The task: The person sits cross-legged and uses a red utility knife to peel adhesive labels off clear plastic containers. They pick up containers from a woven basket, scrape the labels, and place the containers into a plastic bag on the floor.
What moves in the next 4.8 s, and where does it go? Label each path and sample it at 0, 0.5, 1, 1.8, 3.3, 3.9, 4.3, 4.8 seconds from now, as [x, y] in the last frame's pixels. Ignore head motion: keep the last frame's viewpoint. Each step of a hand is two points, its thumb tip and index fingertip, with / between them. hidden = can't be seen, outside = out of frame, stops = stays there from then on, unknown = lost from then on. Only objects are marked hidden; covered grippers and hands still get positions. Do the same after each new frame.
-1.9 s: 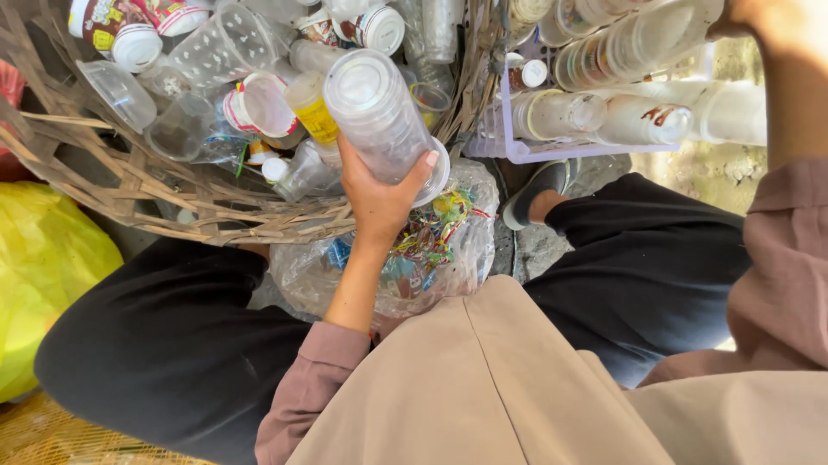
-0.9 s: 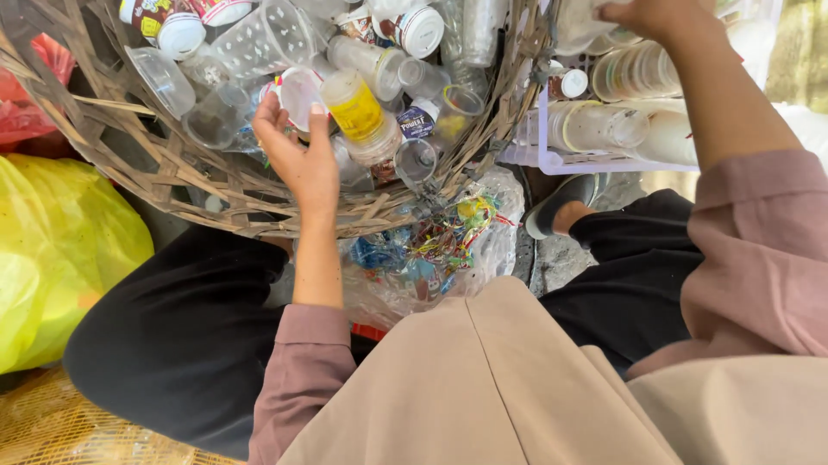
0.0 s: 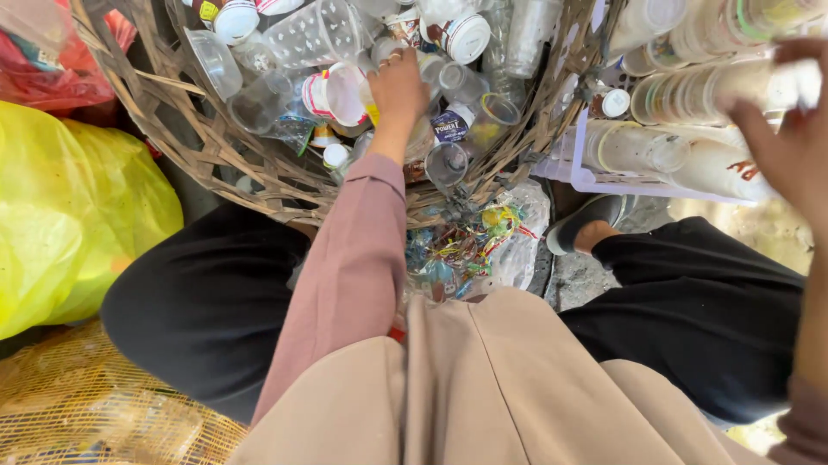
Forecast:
clear plastic cup with white pattern: [314, 35] [314, 35] [403, 63] [449, 311] [439, 309] [402, 257] [401, 260] [409, 257]
red utility knife: [753, 136] [735, 195] [710, 217] [516, 289] [526, 339] [519, 319] [515, 308] [511, 295]
left hand: [416, 84]/[407, 49] [377, 78]/[386, 60] [421, 85]/[382, 93] [455, 313]/[456, 317] [473, 312]/[400, 254] [405, 270]/[418, 206] [406, 272]/[422, 209] [403, 276]/[437, 219]
right hand: [725, 96]/[780, 49] [682, 186]/[701, 155] [690, 165]/[661, 158] [518, 294]/[510, 266] [501, 294]/[482, 275] [452, 280]/[444, 258] [455, 265]/[454, 256] [447, 273]/[447, 243]

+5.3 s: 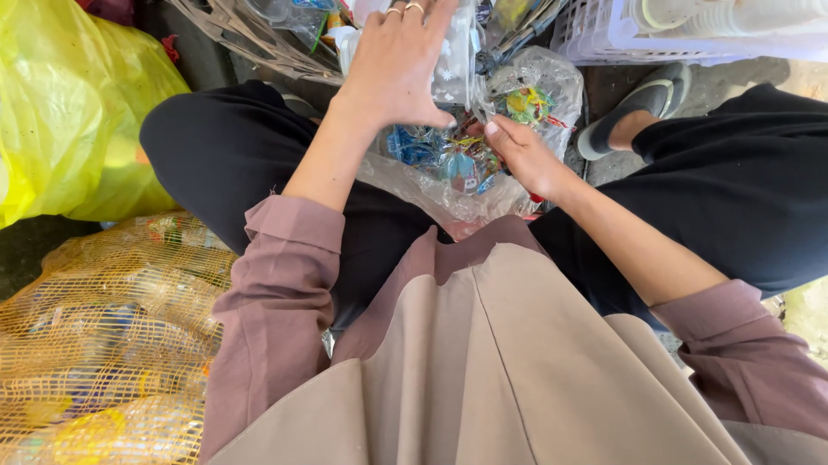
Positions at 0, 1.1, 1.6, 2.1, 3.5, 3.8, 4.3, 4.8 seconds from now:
clear plastic cup with white pattern: [433, 62] [439, 81] [442, 75] [450, 61] [451, 70] [446, 78] [432, 84] [435, 80]
red utility knife: [520, 174] [541, 158] [526, 145] [510, 133] [508, 126] [520, 130] [539, 135] [538, 123]
left hand: [444, 107]/outside [432, 120]/[473, 41] [436, 120]/[470, 35] [433, 119]/[478, 13] [465, 114]/[495, 25] [453, 117]/[486, 37] [431, 129]/[467, 51] [427, 128]/[459, 56]
right hand: [491, 125]/[473, 138] [477, 132]/[485, 132] [483, 132]/[482, 142] [489, 121]/[493, 133] [488, 120]/[495, 138] [479, 126]/[490, 148] [476, 120]/[492, 119] [480, 115]/[496, 106]

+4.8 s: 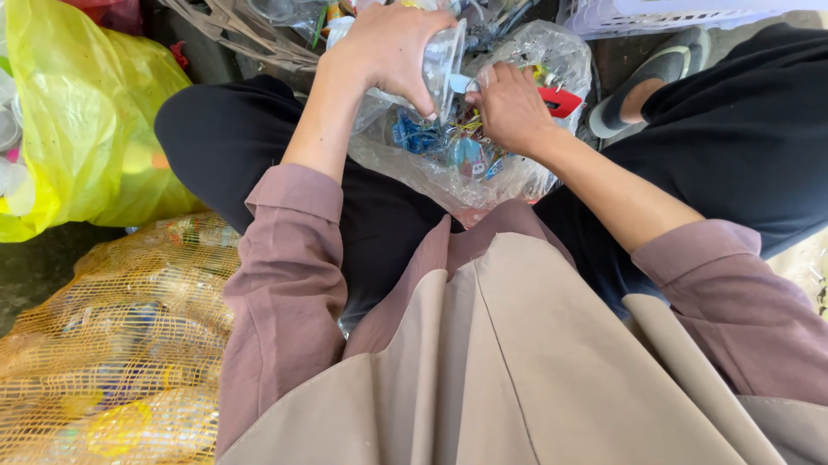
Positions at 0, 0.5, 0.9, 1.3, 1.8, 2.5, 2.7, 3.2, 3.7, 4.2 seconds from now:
clear plastic cup with white pattern: [420, 62] [417, 52] [420, 60] [417, 64] [413, 65] [418, 74] [418, 73] [420, 67] [454, 99] [451, 100]
red utility knife: [530, 97] [501, 89] [497, 98] [533, 102] [539, 83] [571, 43] [564, 83] [551, 130] [553, 139] [523, 138]
left hand: [417, 112]/[441, 36] [434, 98]/[422, 18] [424, 104]/[438, 9] [415, 109]/[447, 30] [419, 114]/[443, 30] [423, 119]/[432, 39] [425, 119]/[428, 34] [450, 111]/[409, 21] [444, 86]/[434, 86] [451, 83]/[459, 67]
right hand: [471, 95]/[487, 85] [478, 86]/[492, 94] [471, 96]/[488, 110] [469, 102]/[488, 100] [470, 81]/[492, 74] [487, 59]/[503, 41] [490, 104]/[506, 83] [497, 127]/[513, 151] [516, 86]/[502, 92] [493, 165]/[508, 170]

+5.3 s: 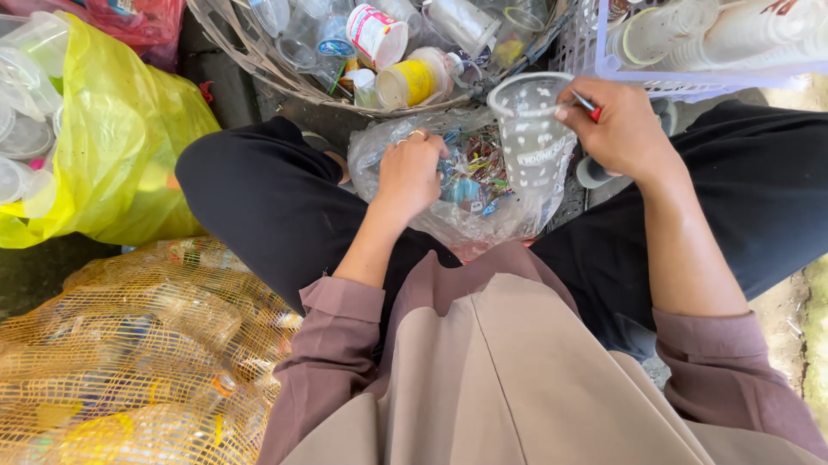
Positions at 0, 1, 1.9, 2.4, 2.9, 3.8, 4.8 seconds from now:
clear plastic cup with white pattern: [534, 133] [463, 127] [462, 129] [462, 133] [460, 131] [457, 138] [464, 144]
red utility knife: [598, 115] [561, 159] hidden hidden hidden hidden [564, 164]
left hand: [437, 174]/[444, 162] [479, 147]/[485, 152] [487, 154]/[484, 139] [470, 166]/[476, 159] [477, 161]/[478, 128] [471, 153]/[469, 137] [470, 169]/[484, 155]
right hand: [563, 119]/[561, 109] [500, 147]/[491, 108] [503, 137]/[494, 101] [506, 136]/[493, 104] [498, 138]/[486, 103] [492, 134]/[484, 105] [500, 131]/[490, 95]

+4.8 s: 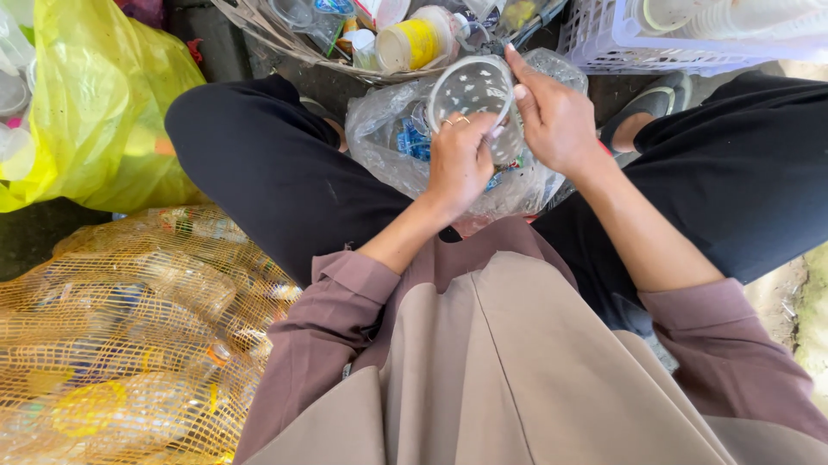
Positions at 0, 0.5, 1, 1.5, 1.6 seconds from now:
clear plastic cup with white pattern: [476, 108] [474, 104] [458, 88] [471, 98] [460, 93]
left hand: [480, 136]/[497, 122] [508, 128]/[496, 125] [466, 125]/[475, 111] [493, 128]/[483, 119] [482, 118]/[485, 98]
right hand: [515, 96]/[508, 55] [523, 90]/[504, 61] [506, 103]/[501, 67] [514, 83]/[498, 62] [506, 93]/[492, 69]

